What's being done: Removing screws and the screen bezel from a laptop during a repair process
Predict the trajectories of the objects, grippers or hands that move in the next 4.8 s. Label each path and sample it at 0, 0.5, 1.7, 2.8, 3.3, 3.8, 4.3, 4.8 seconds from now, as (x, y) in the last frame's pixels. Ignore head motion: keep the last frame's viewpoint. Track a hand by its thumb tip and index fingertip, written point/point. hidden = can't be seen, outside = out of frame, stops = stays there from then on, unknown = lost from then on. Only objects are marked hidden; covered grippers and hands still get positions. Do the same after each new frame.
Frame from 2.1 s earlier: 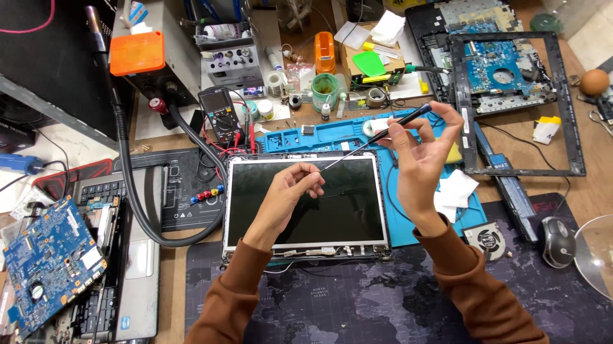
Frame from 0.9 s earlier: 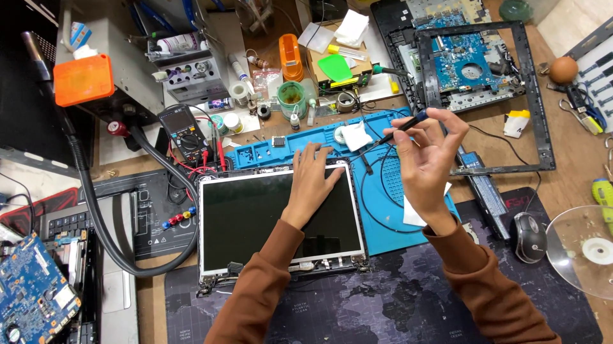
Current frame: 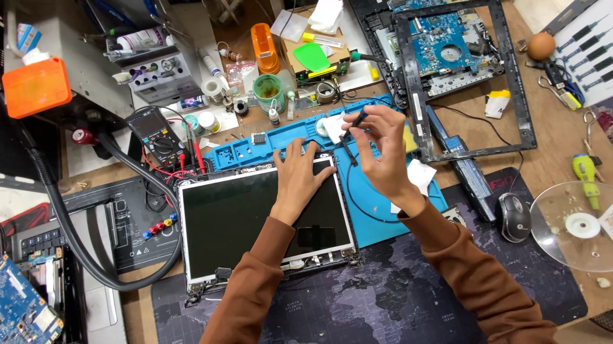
dark blue precision screwdriver: (352, 126) (336, 131) (330, 125) (326, 127) (317, 127) (302, 113) (195, 78) (176, 79)
left hand: (332, 170)/(317, 153) (332, 172)/(315, 154) (332, 170)/(315, 154) (333, 167)/(314, 154) (331, 170)/(315, 154) (270, 166)/(260, 148) (175, 153)/(171, 140) (156, 144)/(164, 136)
right hand: (354, 129)/(369, 107) (327, 137)/(339, 121) (322, 119)/(335, 106) (320, 127)/(326, 117) (307, 128)/(313, 118) (288, 127)/(289, 106) (167, 89)/(156, 81) (145, 90)/(136, 80)

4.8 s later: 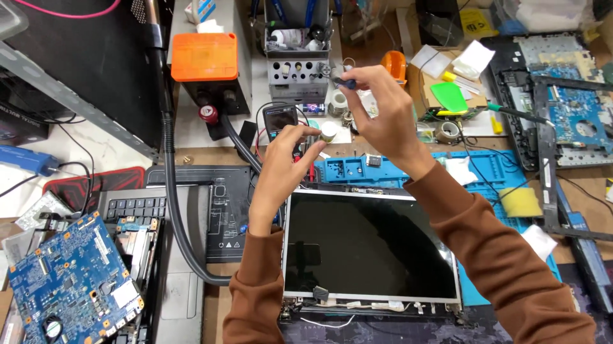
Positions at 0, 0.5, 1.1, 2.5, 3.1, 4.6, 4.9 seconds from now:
dark blue precision screwdriver: (345, 83) (297, 81) (278, 80) (279, 68) (279, 68) hidden hidden
silver-wrapped display cable: (395, 306) (395, 306) (395, 306) (395, 306) (395, 306) (411, 303) (413, 304)
left hand: (322, 142)/(321, 135) (306, 136)/(307, 133) (307, 136)/(306, 134) (292, 134)/(297, 133) (314, 141)/(312, 135) (412, 309)/(410, 305) (412, 311)/(410, 307)
right hand: (343, 89)/(345, 78) (289, 86)/(287, 75) (277, 83)/(279, 73) (279, 81)/(273, 77) (319, 108)/(311, 94) (428, 312)/(431, 307) (430, 311)/(431, 309)

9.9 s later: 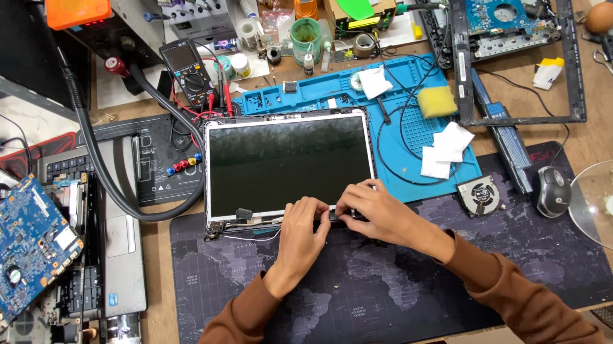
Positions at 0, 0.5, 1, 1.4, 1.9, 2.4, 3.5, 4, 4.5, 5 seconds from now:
right hand: (342, 218)/(343, 216) (344, 213)/(335, 205) (347, 211)/(343, 205) (344, 209)/(344, 208) (342, 209)/(348, 216) (344, 206)/(348, 211) (343, 207)/(345, 212) (345, 211)/(340, 213) (346, 214)/(339, 204) (344, 212)/(341, 210)

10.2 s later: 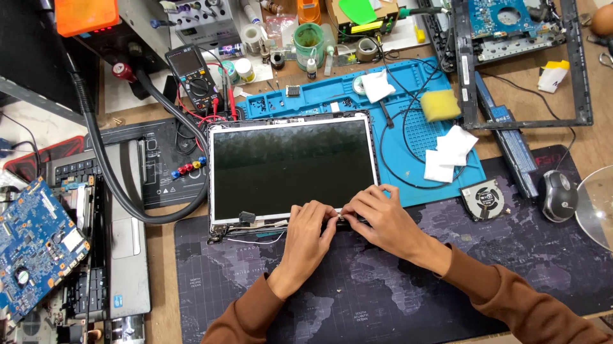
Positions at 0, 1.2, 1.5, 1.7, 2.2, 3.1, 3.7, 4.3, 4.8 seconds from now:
left hand: (337, 218)/(335, 219) (339, 225)/(337, 225) (339, 228)/(336, 232) (338, 227)/(336, 230) (333, 218)/(333, 220) stops

